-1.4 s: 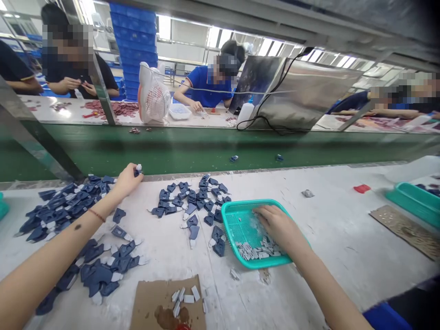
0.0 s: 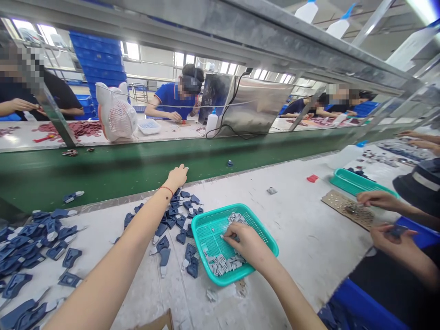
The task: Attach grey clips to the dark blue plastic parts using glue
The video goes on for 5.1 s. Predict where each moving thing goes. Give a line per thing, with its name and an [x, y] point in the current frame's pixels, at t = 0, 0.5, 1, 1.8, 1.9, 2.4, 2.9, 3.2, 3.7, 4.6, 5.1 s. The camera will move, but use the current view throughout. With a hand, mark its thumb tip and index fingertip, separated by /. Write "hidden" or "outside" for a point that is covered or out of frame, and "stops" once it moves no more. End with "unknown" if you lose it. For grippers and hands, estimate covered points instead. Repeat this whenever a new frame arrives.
dark blue plastic part with grey tip: hidden hidden [144, 185] outside outside outside outside outside outside outside outside
small grey clip: [222, 237] [222, 238] [220, 238] outside outside outside outside outside outside hidden hidden
left hand: [189, 177]/[188, 171] [180, 174]/[177, 170] [151, 187]/[150, 181] outside outside outside outside outside outside outside [82, 327]/[96, 306]
right hand: [226, 234]/[225, 241] [225, 237]/[220, 238] [223, 237]/[222, 241] outside outside outside outside outside outside outside [203, 257]/[200, 250]

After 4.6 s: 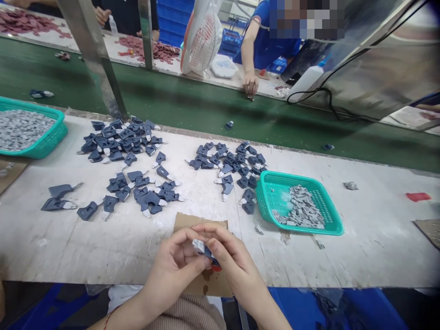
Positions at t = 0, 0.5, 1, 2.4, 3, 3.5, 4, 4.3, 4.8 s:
dark blue plastic part with grey tip: [205, 251] [197, 202] [187, 119] [92, 104] stops
dark blue plastic part with grey tip: [229, 125] [229, 125] [229, 125] [217, 130] [222, 196] [209, 217] [207, 217] [205, 215] [197, 230]
small grey clip: hidden hidden hidden hidden hidden hidden [282, 200] [280, 200] [259, 231]
left hand: [214, 252]/[209, 247] [204, 200]/[200, 195] [188, 127]/[184, 123] [210, 127]/[211, 128] [220, 200]/[218, 192] [206, 213]/[202, 206] [201, 218]/[200, 207] [198, 215]/[200, 209] [201, 234]/[198, 227]
right hand: [210, 237]/[193, 230] [290, 204]/[280, 200] [301, 209]/[291, 212] [290, 199]/[278, 194] [285, 203]/[280, 202] [281, 200]/[277, 202] [285, 199]/[279, 198] [282, 200]/[280, 202] [264, 234]/[261, 233]

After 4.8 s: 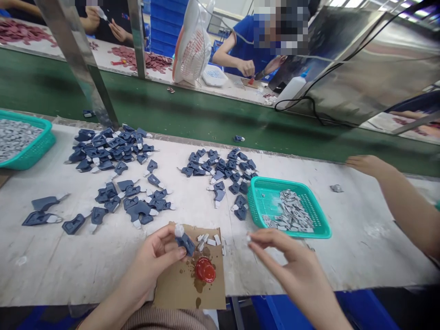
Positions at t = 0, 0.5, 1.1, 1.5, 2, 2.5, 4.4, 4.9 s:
dark blue plastic part with grey tip: [186, 241] [182, 263] [181, 263] [182, 262] [183, 262] [185, 262] [181, 267] [182, 285]
small grey clip: [248, 238] [207, 273] [206, 272] [205, 271] [207, 271] [206, 270] hidden [188, 292]
left hand: [191, 244]/[188, 237] [186, 269]/[181, 261] [182, 267]/[180, 259] [184, 266]/[182, 259] [185, 266]/[184, 260] [189, 267]/[188, 260] [183, 322]/[182, 264] [190, 302]/[186, 275]
right hand: [254, 242]/[250, 240] [216, 273]/[205, 275] [215, 276]/[207, 273] [215, 277]/[207, 271] [215, 277]/[207, 276] [214, 275]/[205, 267] unknown

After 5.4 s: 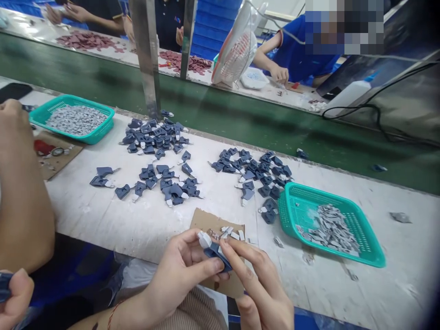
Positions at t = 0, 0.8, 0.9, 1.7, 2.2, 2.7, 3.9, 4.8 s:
dark blue plastic part with grey tip: [215, 252] [228, 222] [234, 219] [243, 200] [257, 189] [239, 163] [219, 102] [219, 102]
dark blue plastic part with grey tip: [302, 154] [302, 154] [302, 154] [302, 154] [302, 154] [302, 154] [231, 132] [276, 134]
small grey clip: [227, 256] [233, 248] [234, 247] hidden hidden hidden hidden hidden
left hand: [228, 259]/[219, 250] [234, 248]/[229, 238] [236, 248]/[233, 237] [222, 197]/[227, 211] [236, 197]/[231, 212] [231, 172]/[221, 182] [224, 134]/[230, 134] [276, 142]/[275, 137]
right hand: [243, 304]/[224, 244] [259, 278]/[229, 234] [276, 266]/[228, 235] [279, 237]/[250, 222] [320, 246]/[287, 233] [375, 257]/[339, 238] [324, 233]/[312, 230] [333, 221]/[318, 217]

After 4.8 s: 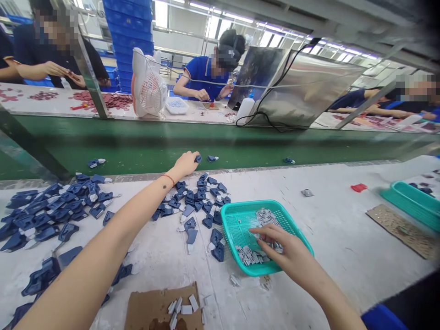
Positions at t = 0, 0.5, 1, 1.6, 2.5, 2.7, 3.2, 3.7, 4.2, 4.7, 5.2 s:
dark blue plastic part with grey tip: [212, 159] [217, 165] [209, 209] [122, 293] outside outside outside outside outside outside outside
small grey clip: [256, 236] [252, 307] [254, 315] [230, 327] outside outside outside outside outside outside outside
left hand: [201, 164]/[199, 159] [208, 166]/[207, 162] [192, 183]/[188, 183] [161, 229]/[156, 234] outside/[137, 312] [112, 323]/[137, 320] outside/[139, 307] outside/[141, 311] outside/[161, 329] outside outside
right hand: [258, 237]/[249, 233] [255, 312]/[249, 305] [259, 328]/[253, 307] outside/[232, 329] outside outside outside outside outside outside outside

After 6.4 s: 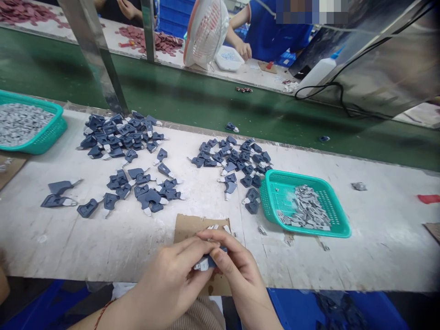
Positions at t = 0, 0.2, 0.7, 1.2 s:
dark blue plastic part with grey tip: [210, 260] [212, 258] [212, 255] [225, 242]
small grey clip: hidden hidden [221, 254] [232, 247]
left hand: [206, 261]/[224, 251] [209, 260]/[226, 249] [217, 257]/[228, 251] [228, 253]/[241, 231]
right hand: [214, 244]/[201, 234] [220, 244]/[203, 234] [224, 238]/[205, 229] [273, 263]/[220, 207]

